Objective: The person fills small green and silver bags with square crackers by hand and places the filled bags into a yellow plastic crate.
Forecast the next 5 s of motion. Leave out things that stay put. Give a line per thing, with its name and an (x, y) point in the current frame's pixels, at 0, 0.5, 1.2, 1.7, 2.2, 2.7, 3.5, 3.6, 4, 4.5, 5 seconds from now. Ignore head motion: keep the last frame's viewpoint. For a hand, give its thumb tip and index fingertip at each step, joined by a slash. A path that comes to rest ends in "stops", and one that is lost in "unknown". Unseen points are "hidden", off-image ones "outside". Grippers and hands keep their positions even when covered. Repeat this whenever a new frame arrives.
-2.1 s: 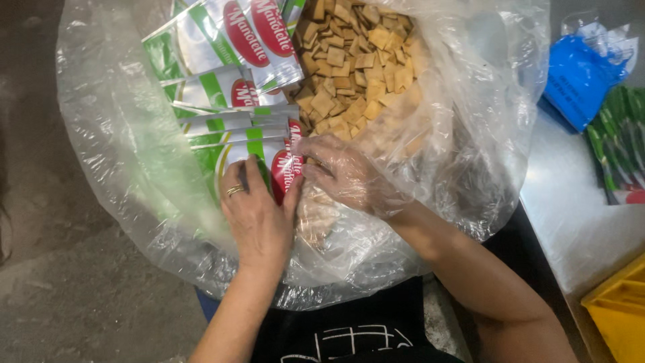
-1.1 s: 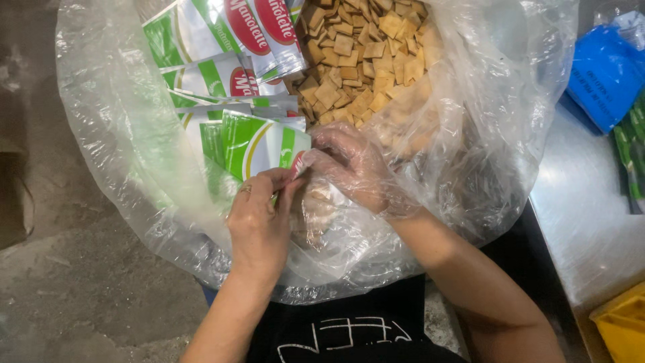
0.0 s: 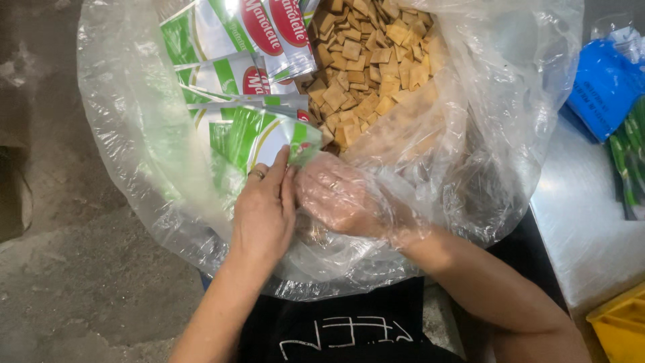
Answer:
green and silver pouch: (274, 147) (294, 132) (328, 145) (331, 158) (327, 188) (330, 187) (338, 193) (338, 202) (336, 211) (292, 166) (286, 177)
left hand: (290, 177)/(287, 148) (313, 191)/(327, 145) (338, 206)/(363, 168) (371, 233)/(388, 193) (266, 143)/(264, 159) (252, 139)/(254, 156) (312, 233)/(304, 132) (307, 243)/(302, 141) (323, 256)/(297, 150) (319, 208)/(247, 141) (296, 178)/(228, 145)
right hand: (312, 190)/(301, 181) (321, 194)/(309, 159) (315, 171)/(300, 119) (318, 184)/(300, 141) (315, 221)/(299, 186) (362, 224)/(349, 204) (395, 204)/(334, 161) (393, 192)/(327, 164) (356, 238)/(317, 202) (366, 109)/(347, 100) (364, 77)/(382, 36)

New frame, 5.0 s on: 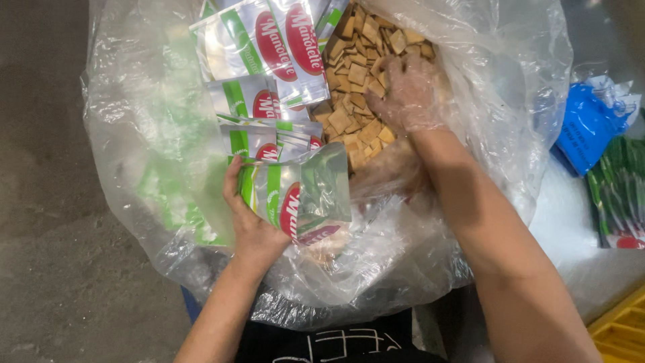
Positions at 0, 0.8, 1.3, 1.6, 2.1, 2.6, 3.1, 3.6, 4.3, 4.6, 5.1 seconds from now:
green and silver pouch: (292, 196) (283, 196) (280, 200) (277, 202) (275, 201) (282, 191) (285, 182) (287, 176) (282, 181) stops
handful of square crackers: (405, 81) (399, 83) (393, 104) (392, 108) (395, 112) (382, 131) (364, 152) hidden hidden hidden hidden
handful of square crackers: hidden hidden hidden hidden hidden hidden hidden hidden (351, 151) (349, 153) (372, 113)
left hand: (301, 196)/(236, 159) (296, 200)/(230, 159) (310, 220)/(230, 164) (310, 228)/(248, 167) (307, 221)/(229, 166) (318, 218)/(228, 160) (322, 210)/(228, 159) (315, 210)/(229, 155) (318, 212)/(224, 160) stops
right hand: (367, 96)/(388, 60) (395, 81)/(390, 73) (439, 79)/(397, 76) (437, 78)/(388, 80) (441, 78)/(395, 88) (363, 137)/(371, 128) (319, 161)/(329, 150) (370, 107)/(344, 100) (350, 171)/(347, 140) (354, 164)/(341, 141) (386, 83)/(356, 96)

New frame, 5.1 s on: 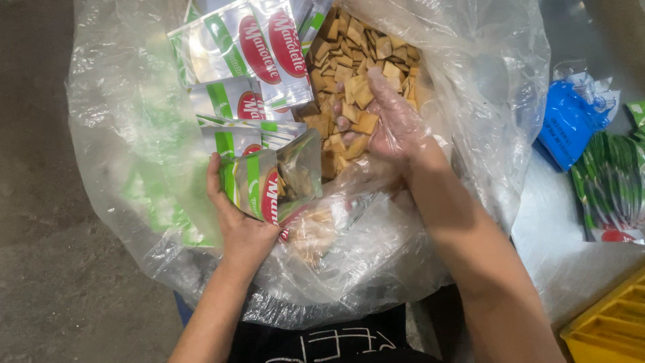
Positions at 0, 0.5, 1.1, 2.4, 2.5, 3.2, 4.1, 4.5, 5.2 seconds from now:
handful of square crackers: (358, 109) (362, 103) (335, 129) (297, 172) (295, 162) hidden hidden hidden hidden
handful of square crackers: hidden hidden hidden hidden hidden (335, 159) (354, 121) (365, 111) (337, 130)
right hand: (370, 79)/(342, 93) (390, 71)/(345, 79) (321, 139)/(329, 120) (290, 124)/(287, 122) (330, 101)/(323, 70) (326, 188)/(325, 138) (343, 114)/(341, 104) (390, 74)/(358, 97) (325, 136)/(328, 123)

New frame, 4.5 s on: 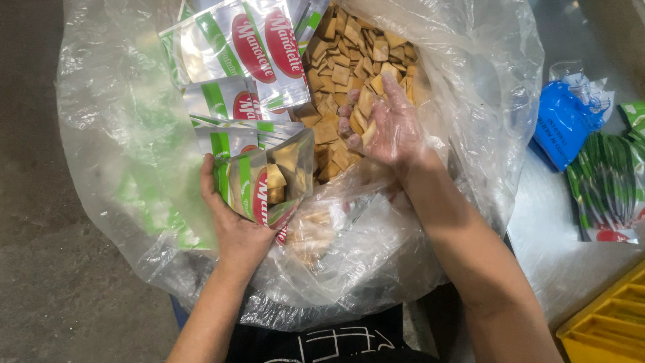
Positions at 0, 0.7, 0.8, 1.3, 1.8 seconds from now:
handful of square crackers: (365, 111) (336, 130) (340, 137) (356, 119) (279, 159)
right hand: (390, 75)/(358, 98) (325, 136)/(328, 123) (327, 145)/(332, 133) (330, 132)/(325, 112) (277, 106)/(279, 108)

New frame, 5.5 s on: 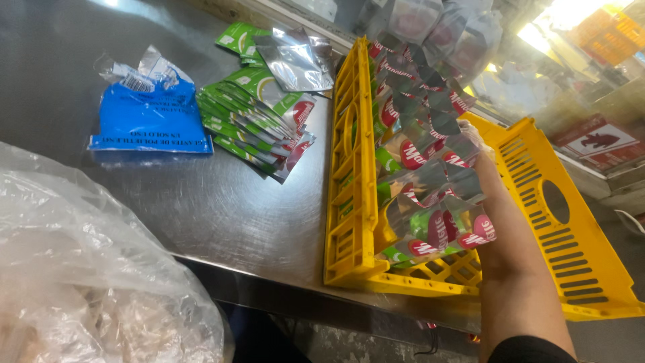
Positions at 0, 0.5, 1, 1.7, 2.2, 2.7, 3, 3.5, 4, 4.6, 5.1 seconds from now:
right hand: (440, 136)/(441, 122) (466, 102)/(467, 85) (158, 157)/(129, 108) outside outside outside outside outside outside outside outside

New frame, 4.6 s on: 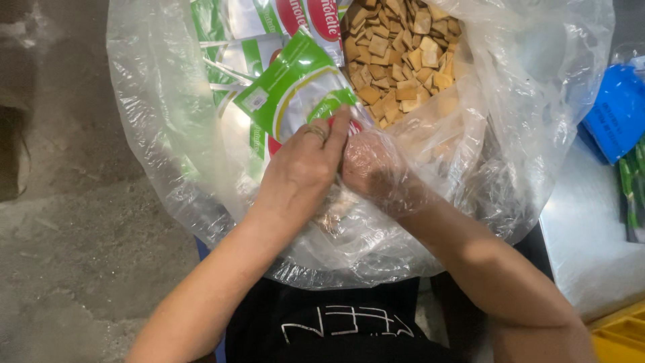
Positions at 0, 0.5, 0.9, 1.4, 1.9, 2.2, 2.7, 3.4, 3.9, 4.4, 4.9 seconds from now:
green and silver pouch: (300, 99) (350, 103) (362, 121) (381, 159) (361, 166) (353, 177) (340, 170) (310, 141) (309, 151) (307, 151) (303, 153)
handful of square crackers: hidden hidden hidden hidden hidden hidden hidden hidden hidden (361, 84) (415, 89)
left hand: (326, 146)/(341, 109) (385, 169)/(390, 145) (385, 191)/(408, 153) (336, 122)/(314, 104) (304, 116)/(301, 134) (297, 114)/(297, 138) (311, 210)/(315, 103) (331, 185)/(267, 114) (326, 192)/(265, 115) (325, 189)/(263, 116) (323, 189)/(260, 118)
right hand: (331, 149)/(325, 137) (343, 140)/(333, 120) (345, 140)/(336, 118) (333, 146)/(320, 118) (380, 155)/(337, 142) (374, 152)/(331, 160) (369, 190)/(355, 187) (374, 33)/(370, 10) (352, 64)/(354, 30) (353, 100)/(347, 67) (428, 62)/(399, 69)

